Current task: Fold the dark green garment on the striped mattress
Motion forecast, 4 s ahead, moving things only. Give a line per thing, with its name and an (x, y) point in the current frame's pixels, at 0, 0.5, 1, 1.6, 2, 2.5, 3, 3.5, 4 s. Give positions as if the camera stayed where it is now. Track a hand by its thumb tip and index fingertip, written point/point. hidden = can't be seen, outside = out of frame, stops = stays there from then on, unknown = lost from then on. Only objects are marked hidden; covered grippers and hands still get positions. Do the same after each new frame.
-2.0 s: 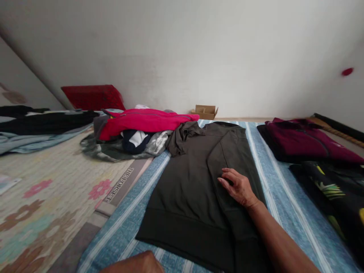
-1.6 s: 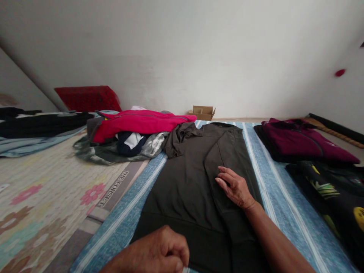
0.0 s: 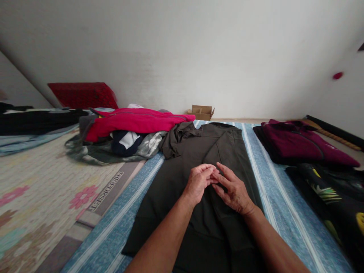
left hand: (215, 168)/(217, 169) (219, 171)/(220, 170) (220, 175)/(223, 170) stops

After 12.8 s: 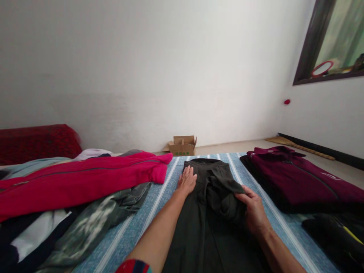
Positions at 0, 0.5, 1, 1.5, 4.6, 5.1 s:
dark green garment: (212, 218) (216, 219) (218, 221) (216, 221) outside outside
right hand: (236, 194)/(234, 187) (257, 189)/(254, 181) (257, 192)/(251, 184) (257, 192)/(255, 188) (268, 243)/(263, 230) outside

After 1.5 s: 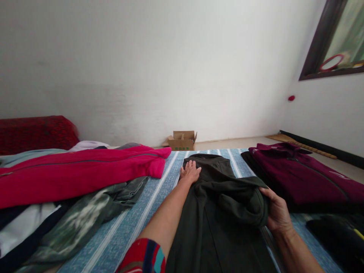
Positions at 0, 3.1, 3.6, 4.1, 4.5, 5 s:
dark green garment: (214, 218) outside outside outside outside outside
right hand: (259, 190)/(256, 185) (270, 244)/(263, 229) outside unknown

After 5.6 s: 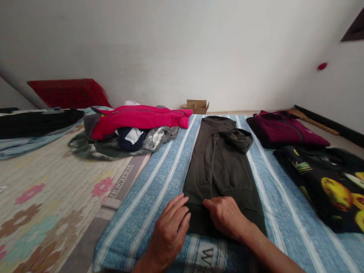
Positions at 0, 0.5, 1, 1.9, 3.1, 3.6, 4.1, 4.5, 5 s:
dark green garment: (222, 174) (220, 172) (219, 173) (219, 170) (216, 153) (214, 147) stops
left hand: (186, 215)/(191, 212) (199, 200)/(201, 186) (197, 202)/(200, 187) (197, 205)/(200, 187) (208, 142)/(204, 137) stops
right hand: (211, 208)/(208, 212) (213, 213)/(207, 213) (221, 205)/(215, 207) (214, 205)/(213, 211) (239, 141)/(239, 143) (217, 147)/(214, 148) (214, 150)/(211, 151) stops

